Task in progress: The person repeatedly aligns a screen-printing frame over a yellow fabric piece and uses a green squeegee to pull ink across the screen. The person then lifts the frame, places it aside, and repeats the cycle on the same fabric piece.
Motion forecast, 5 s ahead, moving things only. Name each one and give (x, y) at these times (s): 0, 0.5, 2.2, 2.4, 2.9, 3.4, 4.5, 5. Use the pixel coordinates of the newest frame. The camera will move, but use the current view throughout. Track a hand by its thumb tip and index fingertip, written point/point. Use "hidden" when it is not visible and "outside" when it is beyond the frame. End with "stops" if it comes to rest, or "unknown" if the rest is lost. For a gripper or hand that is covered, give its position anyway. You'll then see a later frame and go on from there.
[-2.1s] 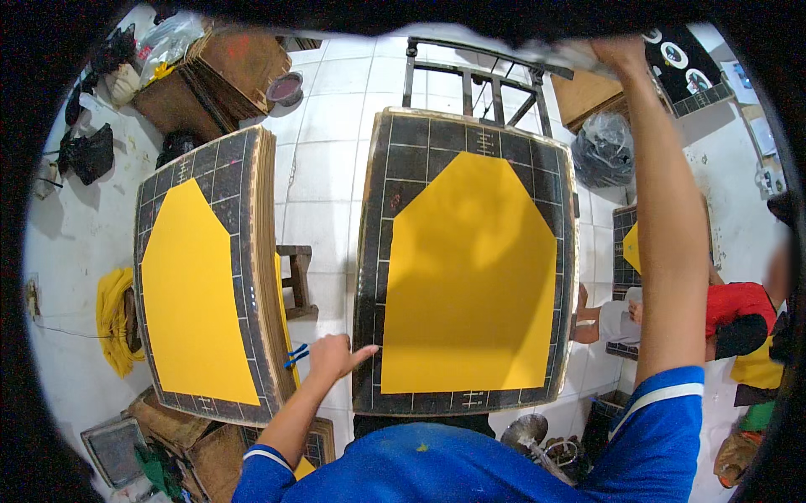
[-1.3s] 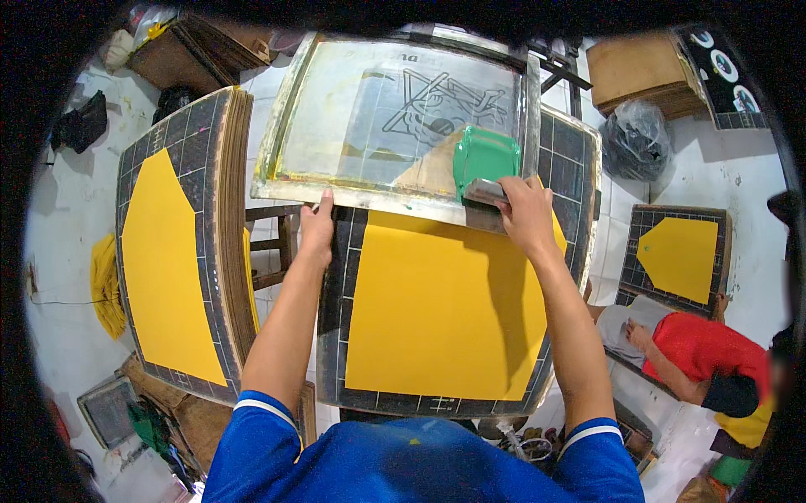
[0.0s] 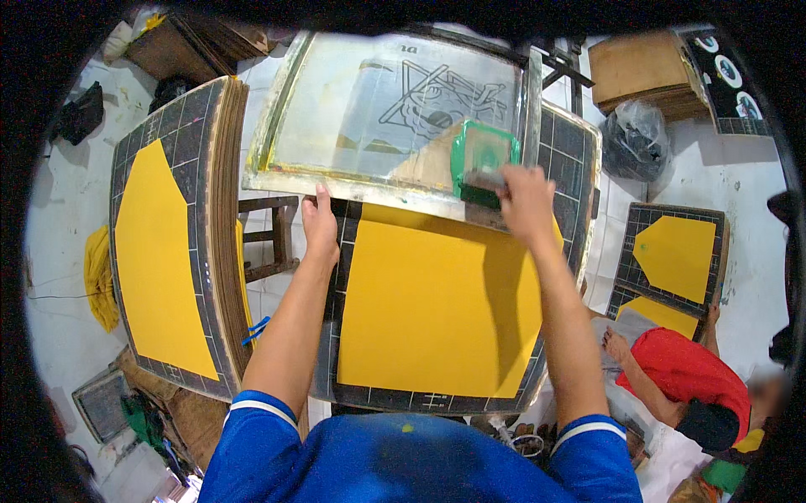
screen-printing frame: (398, 119) (397, 116) outside outside outside hidden (650, 35) (382, 92)
squeegee with green ink: (487, 180) (496, 122) hidden hidden hidden hidden hidden (516, 155)
gridded board with yellow fabric: (159, 254) (159, 254) (149, 270) (152, 276) (268, 278) (340, 260) (451, 259) (445, 263)
left hand: (317, 184)/(324, 196) (313, 186)/(321, 191) (226, 323)/(213, 299) (220, 324)/(214, 309) (209, 340)/(186, 339) (245, 393)/(251, 404) (335, 373)/(306, 367) (287, 145)/(296, 156)
right hand: (506, 195)/(501, 171) (510, 131)/(505, 115) unknown

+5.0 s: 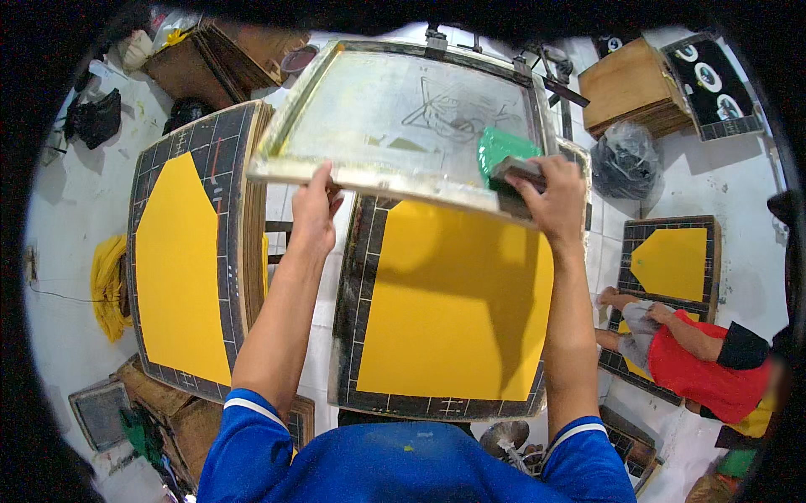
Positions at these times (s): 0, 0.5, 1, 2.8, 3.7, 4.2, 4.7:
screen-printing frame: (409, 119) (416, 144) (416, 145) (445, 69) (544, 20) (604, 62) hidden
squeegee with green ink: (519, 171) (493, 183) (493, 170) (611, 79) hidden hidden hidden
gridded board with yellow fabric: (179, 264) (179, 264) (179, 264) (179, 264) (179, 273) (315, 280) (364, 281)
left hand: (324, 161)/(329, 172) (352, 200)/(351, 214) (351, 200)/(351, 212) (306, 100)/(316, 85) (250, 310)/(243, 300) (252, 337)/(225, 333) (266, 405)/(269, 419)
right hand: (514, 179)/(532, 162) (506, 192)/(503, 178) (510, 184)/(507, 169) (582, 72)/(618, 74) outside/(627, 1) (599, 1)/(623, 17) (589, 0)/(616, 13)

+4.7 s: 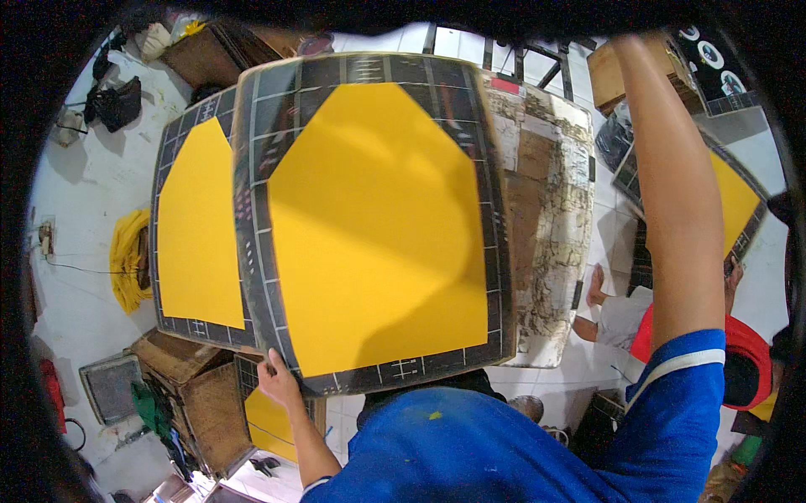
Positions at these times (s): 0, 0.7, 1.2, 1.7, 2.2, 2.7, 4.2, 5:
screen-printing frame: hidden hidden (588, 10) (416, 78) (422, 100) (423, 98) (419, 79) outside
squeegee with green ink: hidden hidden hidden (510, 120) (495, 119) (493, 139) (512, 133) outside
gridded board with yellow fabric: (375, 229) (471, 231) (470, 215) (464, 200) stops
left hand: (272, 350)/(274, 366) (362, 338)/(337, 326) (364, 319)/(330, 316) (352, 122)/(352, 131) (360, 151)/(356, 170) (361, 150)/(361, 167) (342, 121)/(348, 126) (271, 281)/(255, 259)
right hand: outside outside outside (510, 126)/(522, 111) (509, 128)/(507, 114) (512, 143)/(508, 133) (523, 145)/(526, 123) outside

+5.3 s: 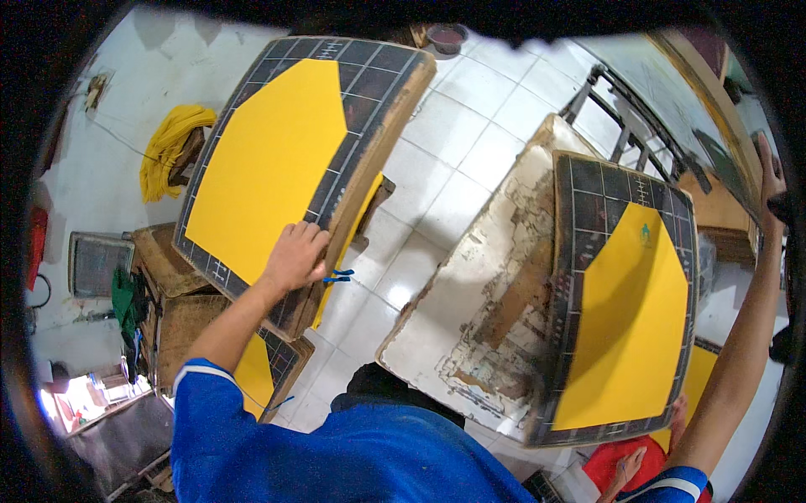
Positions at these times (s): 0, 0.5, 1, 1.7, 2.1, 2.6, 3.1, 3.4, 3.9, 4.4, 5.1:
screen-printing frame: (680, 101) (709, 146) (717, 192) hidden hidden (689, 134) (559, 163) stops
squeegee with green ink: (761, 148) (753, 155) hidden hidden hidden (753, 178) (602, 239) (593, 245) (610, 216) (602, 226) (615, 206)
gridded board with yellow fabric: (271, 170) (358, 222) (413, 263) (527, 312) (537, 306) (546, 299) stops
left hand: (321, 263)/(324, 242) (455, 309)/(455, 292) (269, 334)/(266, 349) (387, 353)/(366, 331) (395, 353)/(374, 333) (444, 281)/(415, 267) (472, 171)/(463, 183) (471, 183)/(456, 195) (474, 184)/(463, 195) (476, 184)/(469, 195) (471, 182)/(471, 191)
right hand: (754, 149)/(761, 134) (747, 145)/(752, 150) (745, 154)/(751, 173) (743, 146)/(750, 168) (752, 133)/(757, 163) (742, 169)/(751, 177) (607, 251)/(614, 237) (603, 255)/(607, 243) (618, 232)/(620, 221) (611, 245)/(612, 233) (619, 220)/(622, 208)

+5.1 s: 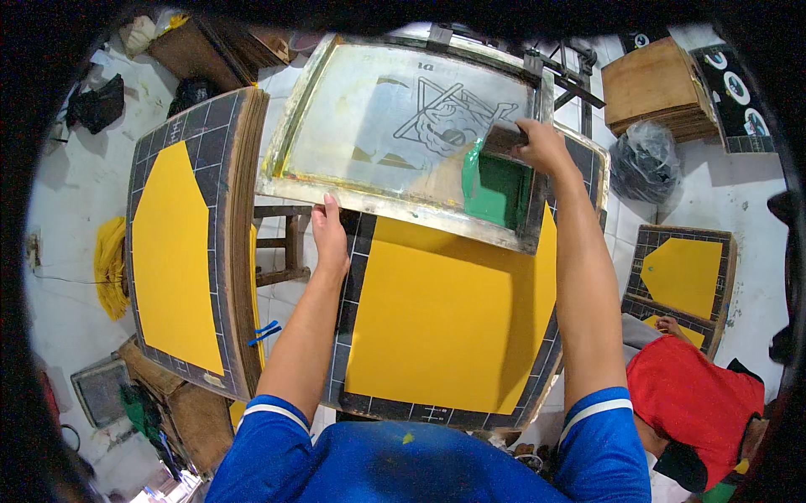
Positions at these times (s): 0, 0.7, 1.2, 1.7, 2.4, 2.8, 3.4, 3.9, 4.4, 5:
screen-printing frame: (411, 132) (425, 34) outside outside (580, 21) (628, 86) (625, 57) (621, 37) (390, 97) (412, 133)
squeegee with green ink: (505, 138) (630, 78) outside outside (644, 2) hidden hidden hidden (538, 163) (501, 157)
gridded board with yellow fabric: (174, 254) (174, 254) (175, 263) (167, 271) (314, 283) (395, 279) (456, 291) (453, 279) (444, 286) (444, 286)
left hand: (326, 195)/(336, 200) (302, 100)/(300, 81) (249, 339)/(231, 316) (243, 335)/(234, 325) (234, 399)/(243, 407) (277, 377)/(274, 384) (340, 388)/(316, 378) (341, 374)/(314, 371) (288, 139)/(301, 136) (331, 191)/(328, 208)
right hand: (517, 152)/(516, 137) (605, 63)/(642, 59) outside outside outside/(644, 2) outside/(652, 26) outside/(654, 5) outside (530, 163)/(560, 150) (515, 169)/(515, 152)

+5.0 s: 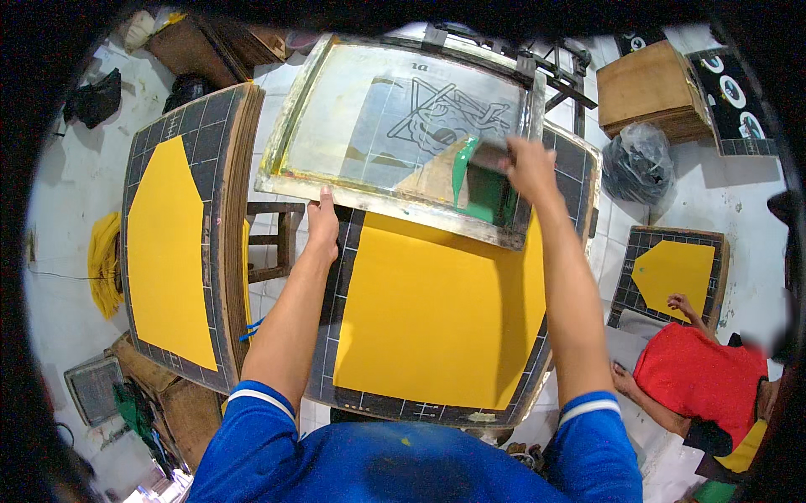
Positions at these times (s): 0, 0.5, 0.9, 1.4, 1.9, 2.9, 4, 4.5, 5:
screen-printing frame: (405, 131) (406, 130) (405, 133) (402, 132) (396, 131) outside (597, 42) hidden hidden
squeegee with green ink: (492, 156) (487, 184) (489, 163) (489, 197) (481, 219) (680, 9) (647, 24) hidden hidden
gridded board with yellow fabric: (169, 249) (169, 249) (169, 249) (169, 249) (169, 249) (180, 257) (322, 268) (439, 275) (449, 273)
left hand: (325, 188)/(321, 204) (326, 186)/(326, 198) (327, 188)/(330, 199) (325, 190)/(330, 195) (322, 187)/(329, 194) (242, 339)/(223, 311) (234, 393)/(238, 404) (319, 364)/(294, 346) (333, 372)/(308, 354)
right hand: (506, 168)/(506, 151) (506, 194)/(502, 175) (508, 180)/(505, 163) (504, 202)/(504, 185) (501, 236)/(496, 209) unknown

